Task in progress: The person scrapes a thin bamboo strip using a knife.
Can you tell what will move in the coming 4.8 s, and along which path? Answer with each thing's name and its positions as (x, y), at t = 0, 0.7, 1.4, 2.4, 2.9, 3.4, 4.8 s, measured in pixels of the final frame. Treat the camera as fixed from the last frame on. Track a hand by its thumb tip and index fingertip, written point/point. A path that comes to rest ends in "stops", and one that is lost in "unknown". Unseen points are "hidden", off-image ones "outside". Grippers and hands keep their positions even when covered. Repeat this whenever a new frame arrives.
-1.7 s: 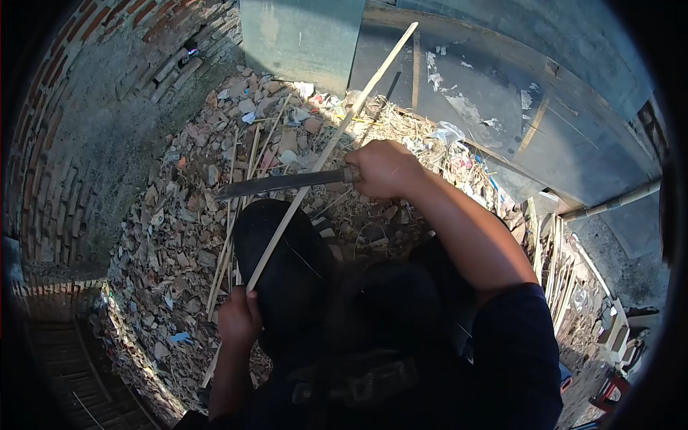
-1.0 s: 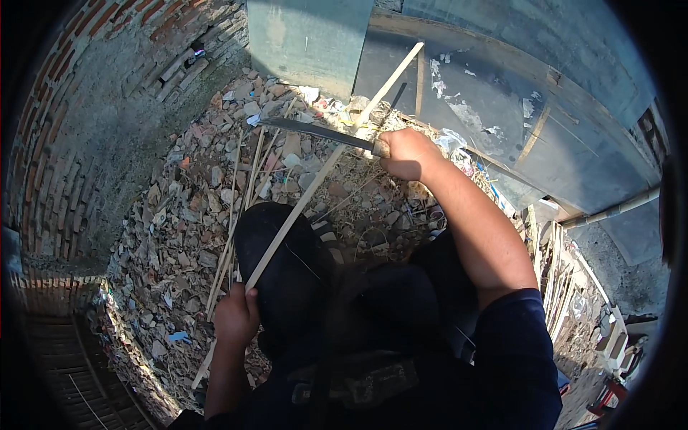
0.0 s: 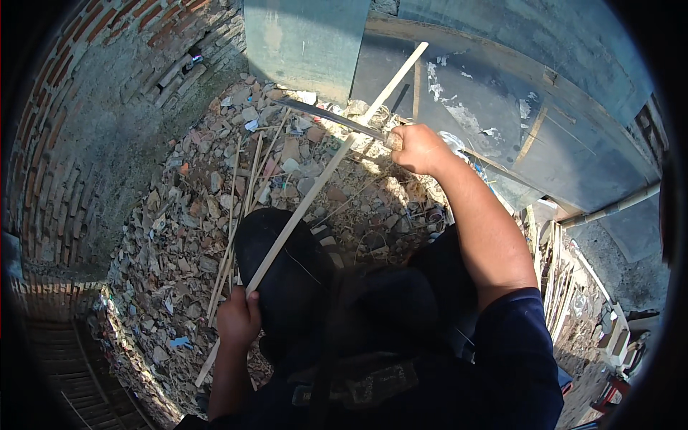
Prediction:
thin bamboo strip: (304, 205) (318, 194) (306, 198) (310, 205) (310, 201) (316, 183) (305, 205)
long knife with wooden handle: (344, 121) (331, 142) (358, 113) (381, 102) (382, 95) (392, 79) (385, 100)
left hand: (254, 292)/(246, 298) (253, 292)/(245, 295) (252, 288)/(246, 296) (250, 287)/(241, 295) (250, 286)/(242, 295) (250, 284)/(242, 294) (229, 311)/(226, 316)
right hand: (397, 154)/(394, 138) (403, 158)/(393, 139) (409, 146)/(407, 131) (420, 137)/(421, 121) (423, 136)/(421, 116) (429, 126)/(429, 109) (428, 137)/(426, 117)

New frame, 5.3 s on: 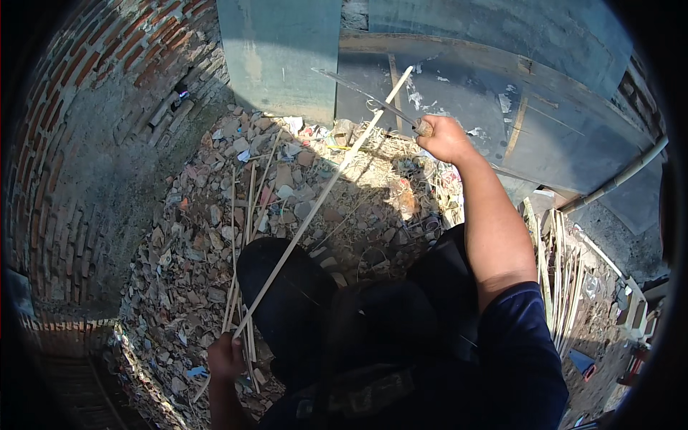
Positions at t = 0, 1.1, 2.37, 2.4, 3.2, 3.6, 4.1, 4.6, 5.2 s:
thin bamboo strip: (302, 229) (297, 225) (299, 241) (298, 242) (297, 236) (298, 229) (298, 227) (299, 222) (299, 243)
long knife with wooden handle: (378, 101) (316, 174) (327, 157) (326, 159) (318, 164) (302, 183) (306, 174) (308, 159) (331, 141)
left hand: (237, 337)/(235, 345) (261, 326)/(259, 335) (264, 319)/(256, 328) (264, 318)/(255, 328) (265, 318)/(257, 326) (264, 319)/(257, 326) (265, 317)/(257, 324) (269, 317)/(258, 325) (272, 317)/(257, 320)
right hand: (421, 141)/(419, 125) (383, 180)/(377, 169) (369, 182)/(367, 171) (371, 179)/(369, 167) (374, 182)/(369, 170) (361, 190)/(359, 179) (367, 189)/(363, 177) (369, 187)/(362, 171) (393, 172)/(394, 149)

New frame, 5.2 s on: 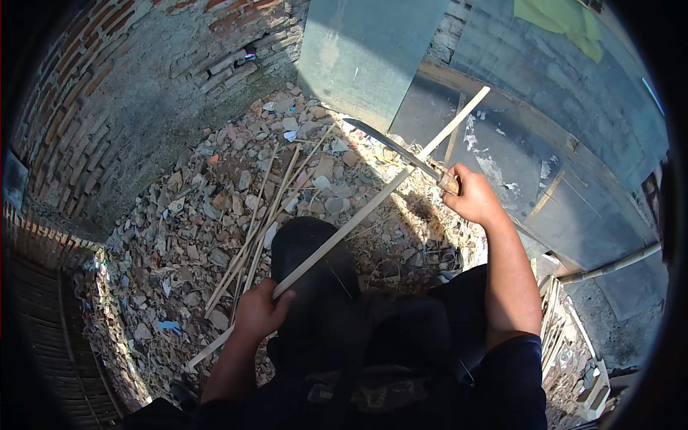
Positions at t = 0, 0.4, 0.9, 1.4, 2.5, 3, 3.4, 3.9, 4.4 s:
thin bamboo strip: (343, 232) (350, 242) (377, 206) (367, 200) (348, 209) (350, 212) (344, 212) (346, 210) (343, 217)
long knife with wooden handle: (403, 153) (426, 180) (389, 174) (378, 191) (353, 215) (338, 215) (334, 218) (363, 175) (371, 174)
left hand: (292, 294)/(274, 293) (289, 289)/(270, 286) (292, 286)/(276, 284) (306, 256)/(291, 255) (275, 283)/(262, 289) (282, 284)/(273, 293) (280, 282)/(271, 292) (283, 277)/(273, 291) (279, 275)/(268, 289)
right hand: (448, 197)/(453, 178) (466, 207)/(479, 196) (422, 228)/(433, 218) (408, 232)/(419, 219) (398, 245)/(405, 228) (396, 239)/(400, 223) (396, 230)/(398, 216) (410, 212)/(415, 201) (415, 212)/(418, 199)

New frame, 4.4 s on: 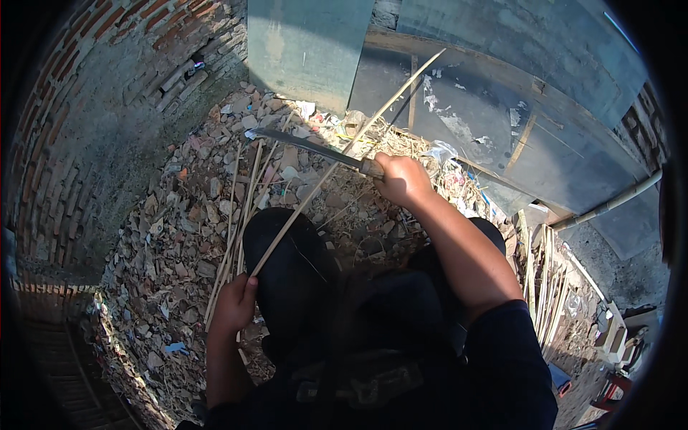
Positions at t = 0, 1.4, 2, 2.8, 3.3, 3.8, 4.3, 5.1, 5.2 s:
thin bamboo strip: (305, 202) (305, 193) (306, 192) (306, 201) (308, 193) (306, 194) (309, 188) (307, 207) (307, 209)
long knife with wooden handle: (326, 153) (310, 172) (297, 204) (302, 190) (307, 176) (296, 206) (306, 183) (300, 204) (307, 197)
left hand: (253, 275)/(248, 291) (259, 276)/(253, 289) (259, 278)/(254, 291) (259, 278)/(251, 289) (260, 276)/(253, 286) (260, 276)/(251, 288) (260, 278)/(253, 289) (261, 292)/(254, 303) (262, 289)/(255, 300)
right hand: (379, 182)/(380, 168) (372, 193)/(374, 177) (359, 200)/(358, 186) (363, 203)/(361, 189) (364, 197)/(371, 180) (359, 202)/(361, 191) (371, 197)/(370, 184) (366, 207)/(360, 194) (369, 205)/(367, 193)

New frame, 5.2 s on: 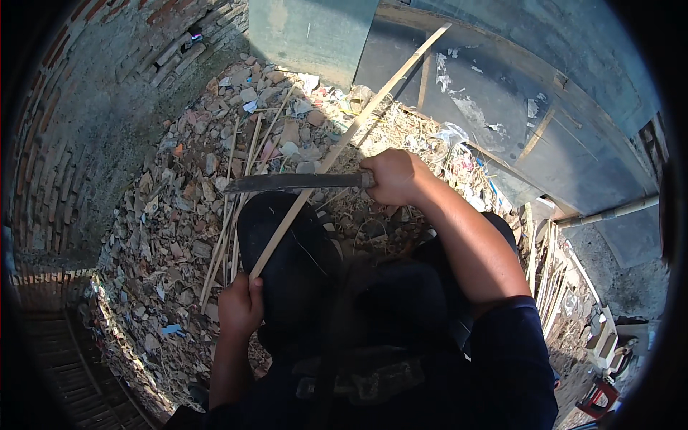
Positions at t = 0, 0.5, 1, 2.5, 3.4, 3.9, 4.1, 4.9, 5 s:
thin bamboo strip: (306, 193) (305, 196) (306, 194) (307, 184) (309, 174) (304, 168) (303, 173) (305, 184) (306, 190)
long knife with wooden handle: (306, 181) (301, 170) (319, 142) (295, 183) (308, 162) (317, 125) (296, 163) (315, 149) (299, 189)
right hand: (374, 191)/(372, 179) (366, 185)/(365, 173) (377, 169)/(377, 160) (364, 190)/(362, 175) (376, 176)/(372, 164) (372, 166)/(372, 152) (372, 175)/(371, 163) (380, 179)/(377, 166) (370, 191)/(368, 176)

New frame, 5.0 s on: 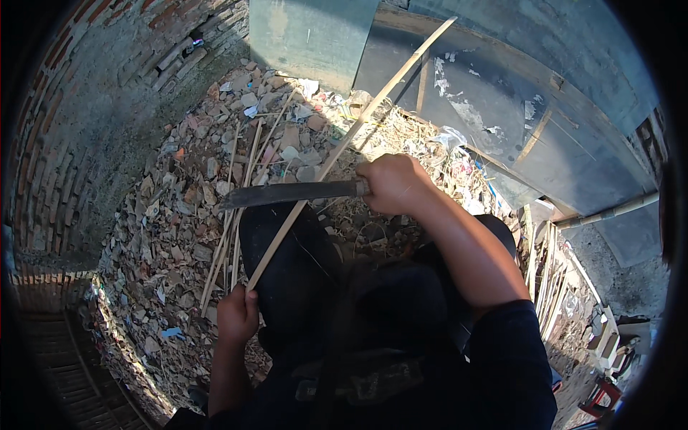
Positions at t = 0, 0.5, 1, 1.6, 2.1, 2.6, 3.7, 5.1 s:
thin bamboo strip: (310, 191) (310, 185) (310, 177) (313, 192) (313, 194) (311, 194) (312, 183) (315, 187)
long knife with wooden handle: (303, 190) (315, 157) (351, 115) (362, 115) (362, 112) (429, 73) (521, 73) (295, 192)
left hand: (253, 289)/(247, 301) (253, 287)/(246, 298) (252, 284)/(246, 294) (239, 302)/(233, 314) (236, 307)/(230, 318) (202, 318)/(198, 328) (236, 316)/(230, 322) (252, 305)/(248, 315)
right hand: (374, 193)/(371, 178) (385, 170)/(381, 156) (407, 153)/(403, 138) (421, 147)/(418, 130) (419, 147)/(417, 129) (450, 127)/(456, 114) (487, 106)/(489, 111) (366, 189)/(364, 179)

